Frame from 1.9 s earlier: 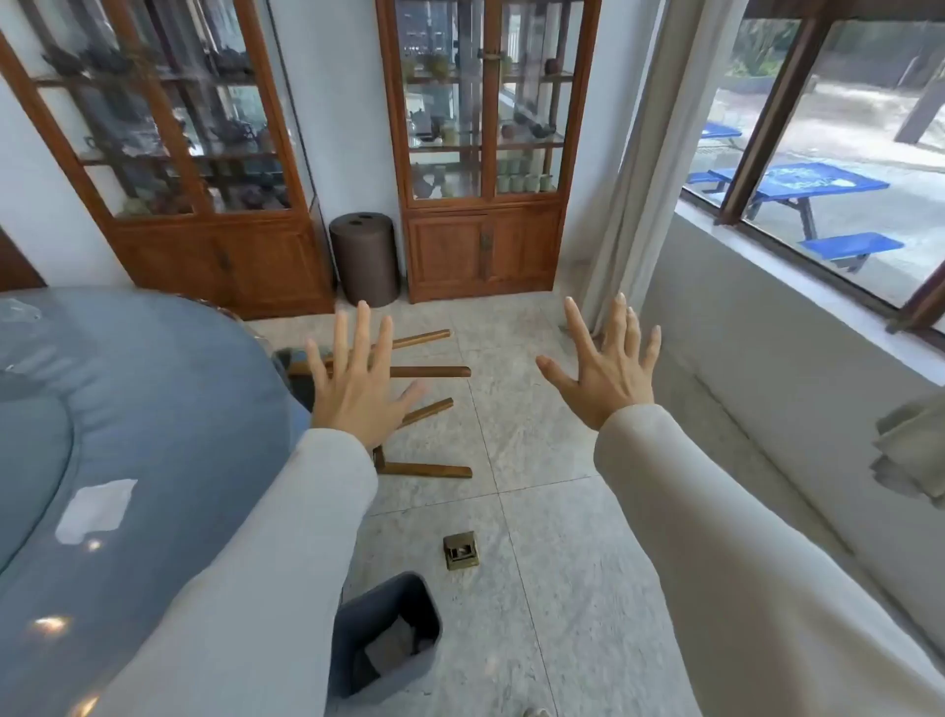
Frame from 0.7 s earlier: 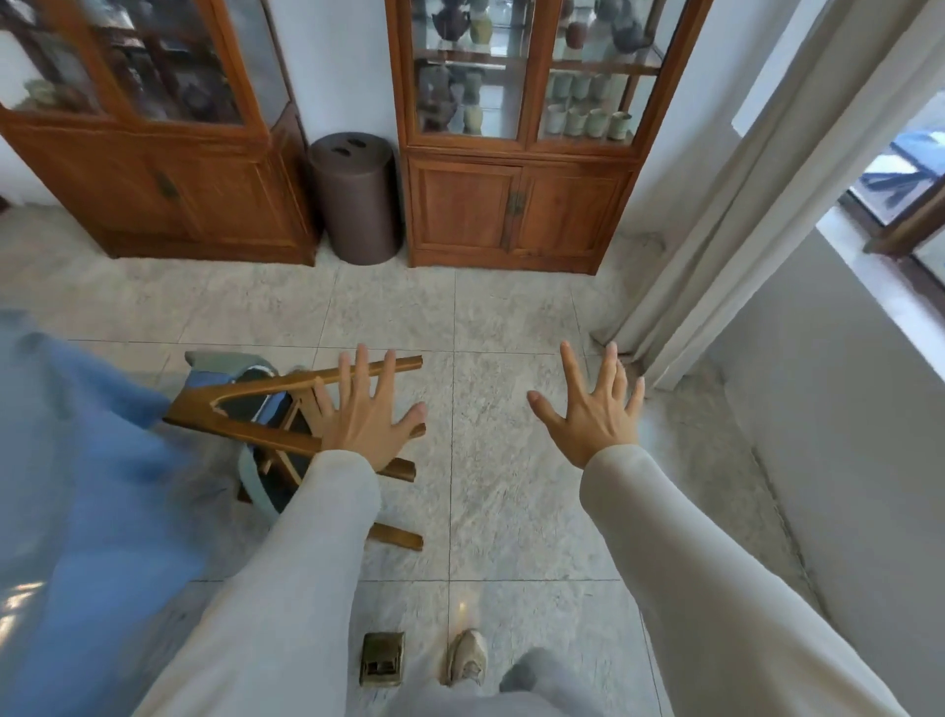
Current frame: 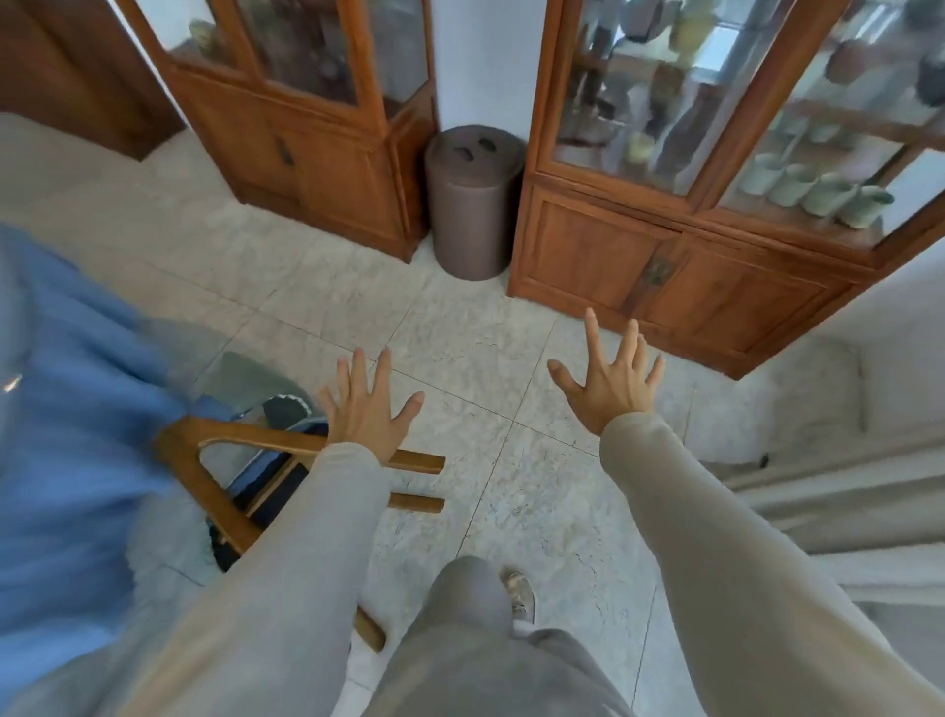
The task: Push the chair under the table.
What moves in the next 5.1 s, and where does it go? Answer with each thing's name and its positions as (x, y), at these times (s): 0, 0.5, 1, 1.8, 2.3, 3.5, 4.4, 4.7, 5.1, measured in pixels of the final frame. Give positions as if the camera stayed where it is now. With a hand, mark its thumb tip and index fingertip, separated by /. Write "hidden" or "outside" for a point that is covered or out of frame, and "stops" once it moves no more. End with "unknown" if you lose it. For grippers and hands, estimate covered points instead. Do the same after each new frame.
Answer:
green padded wooden armchair: (258, 473) (258, 473) (258, 473) (258, 473) (260, 468) (249, 340) (296, 405) (316, 425) (317, 421)
left hand: (416, 393)/(382, 351) (336, 284)/(298, 271) (224, 297)/(165, 306) (238, 382)/(179, 388) (251, 381)/(228, 397) (297, 321)/(261, 318) (364, 360)/(351, 355) (401, 383)/(382, 377) (383, 361)/(378, 365)
right hand: (555, 360)/(594, 316) (436, 210)/(448, 173) (257, 198)/(239, 170) (244, 363)/(193, 365) (256, 367)/(233, 371) (304, 264)/(285, 265) (356, 322)/(346, 323) (387, 355)/(375, 357) (378, 328)/(358, 336)

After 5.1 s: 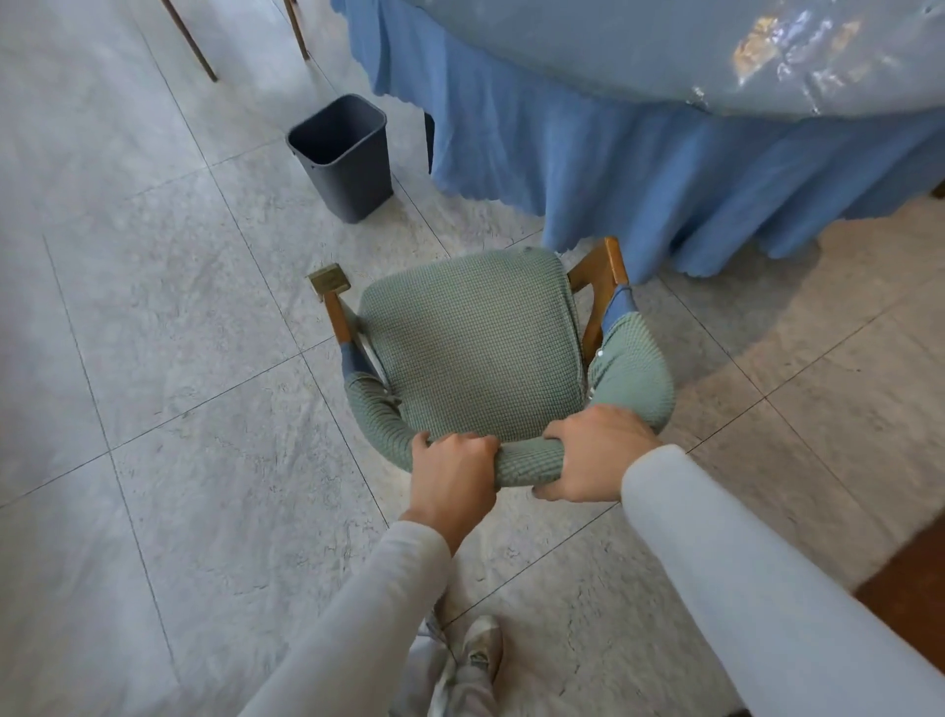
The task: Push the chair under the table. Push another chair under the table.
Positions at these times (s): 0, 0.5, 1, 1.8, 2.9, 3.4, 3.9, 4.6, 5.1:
green padded wooden armchair: (480, 359) (494, 336) (453, 284) (495, 193) (505, 40) (521, 31) (518, 52) outside outside
left hand: (488, 472)/(491, 462) (467, 439)/(470, 419) (415, 402)/(411, 372) (464, 295)/(445, 278) (496, 118)/(500, 17) (516, 73)/(515, 11) (506, 99)/(515, 20) outside outside
right hand: (528, 488)/(547, 455) (509, 449)/(560, 435) (427, 394)/(491, 397) (470, 294)/(516, 292) (496, 115)/(568, 32) (509, 90)/(579, 19) (511, 96)/(571, 37) outside unknown

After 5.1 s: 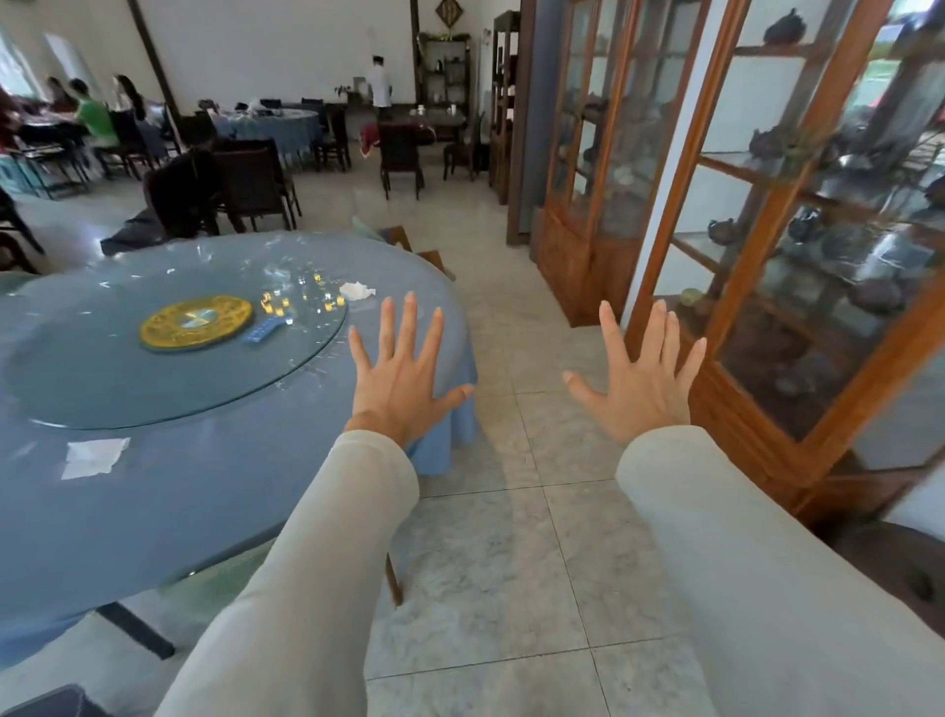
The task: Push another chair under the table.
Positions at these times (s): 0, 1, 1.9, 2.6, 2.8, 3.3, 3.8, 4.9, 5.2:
left hand: (470, 385)/(436, 310) (505, 250)/(486, 218) (506, 195)/(492, 176) (470, 175)/(457, 164) (460, 168)/(448, 158) (443, 163)/(430, 155) (424, 157)/(410, 152) (341, 148)/(329, 143) (353, 158)/(349, 156)
right hand: (566, 369)/(612, 302) (555, 249)/(573, 211) (535, 187)/(546, 165) (492, 170)/(498, 155) (482, 163)/(486, 149) (467, 160)/(470, 147) (439, 152)/(439, 141) (340, 142)/(328, 133) (341, 152)/(325, 145)

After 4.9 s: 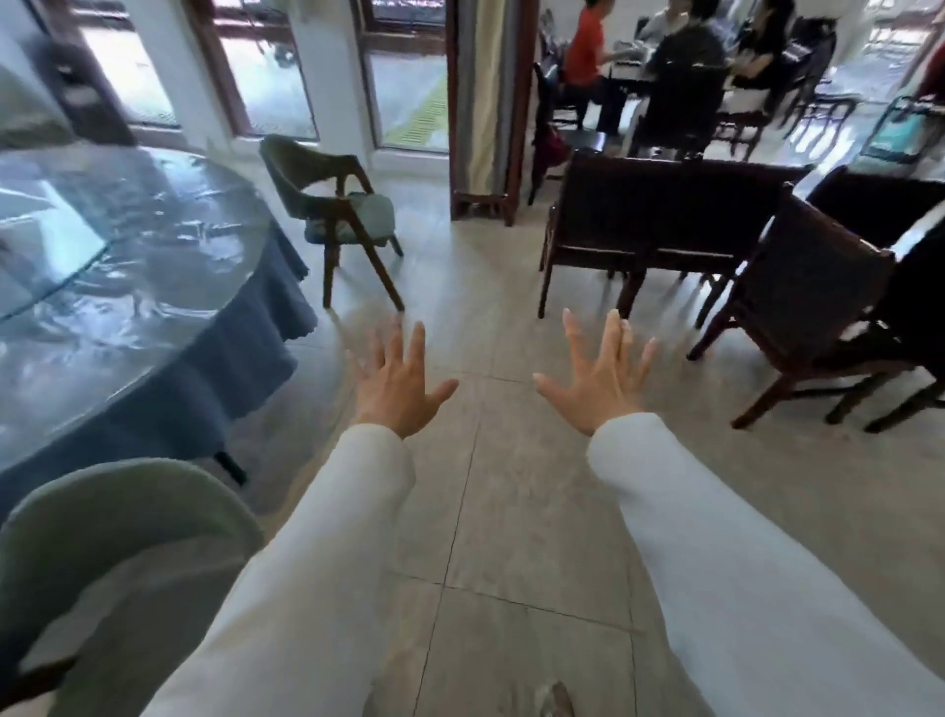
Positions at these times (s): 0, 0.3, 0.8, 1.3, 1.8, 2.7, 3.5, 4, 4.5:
green padded wooden armchair: (133, 606) (133, 606) (133, 606) (133, 606) (152, 630) (177, 649) outside outside outside
left hand: (456, 377)/(417, 319) (333, 426)/(265, 395) (144, 482)/(49, 495) (119, 466)/(51, 524) (139, 453)/(135, 495) (200, 480)/(199, 493) outside outside outside
right hand: (539, 372)/(574, 311) (414, 379)/(420, 313) (197, 429)/(173, 377) (142, 469)/(54, 462) (108, 484)/(91, 524) (160, 502)/(155, 510) (299, 689)/(296, 679) outside outside

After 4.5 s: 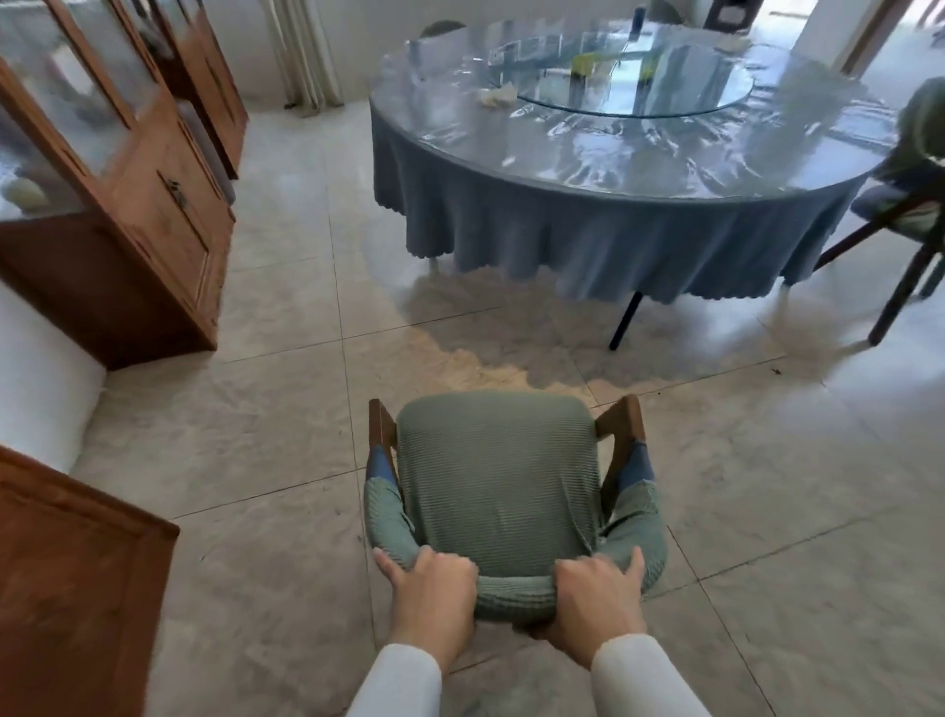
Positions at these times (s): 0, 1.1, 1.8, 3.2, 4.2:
green padded wooden armchair: (502, 488) (483, 297) (480, 249) (491, 207) (506, 211)
left hand: (441, 589)/(465, 577) (441, 325)/(444, 322) (429, 267)/(440, 261) (472, 208)/(485, 148) (485, 171)/(495, 135)
right hand: (514, 615)/(553, 588) (481, 327)/(495, 323) (463, 262)/(488, 267) (505, 212)/(517, 155) (504, 176)/(536, 134)

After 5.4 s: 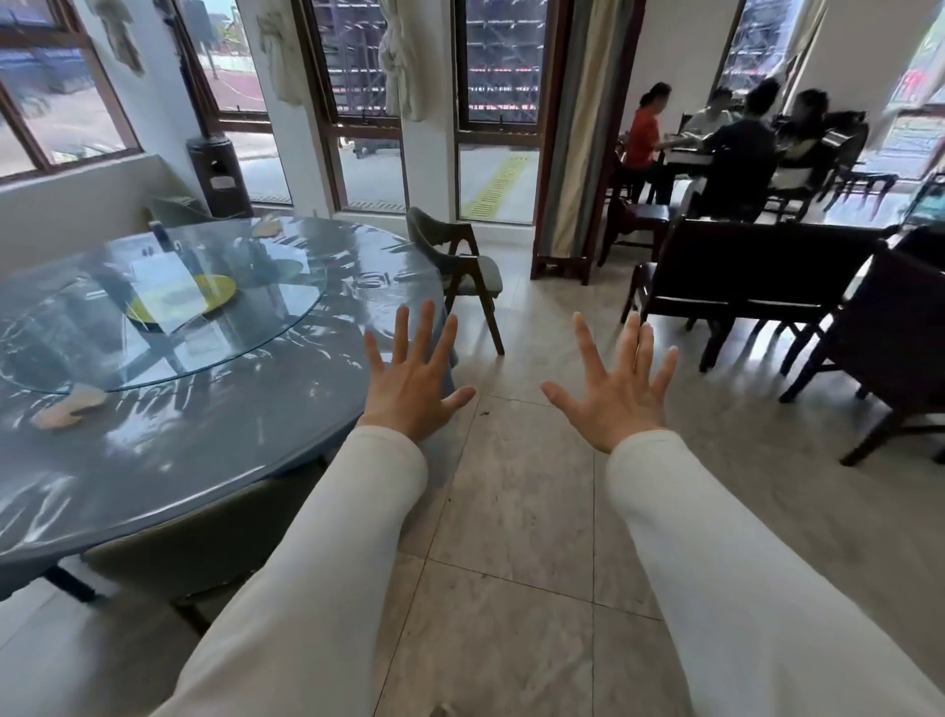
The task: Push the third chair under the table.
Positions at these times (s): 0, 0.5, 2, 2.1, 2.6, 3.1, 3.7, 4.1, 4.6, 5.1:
left hand: (478, 386)/(450, 311) (480, 285)/(461, 236) (498, 184)/(485, 167) (497, 176)/(484, 160) (502, 165)/(490, 150) (504, 153)/(493, 142) (471, 136)/(459, 127) (432, 142)/(418, 136) (426, 172)/(418, 171) (419, 189)/(425, 195)
right hand: (547, 378)/(586, 315) (533, 268)/(561, 232) (527, 170)/(537, 156) (525, 164)/(535, 150) (526, 153)/(533, 141) (521, 143)/(526, 133) (482, 129)/(483, 120) (440, 132)/(434, 124) (410, 156)/(395, 152) (408, 190)/(401, 182)

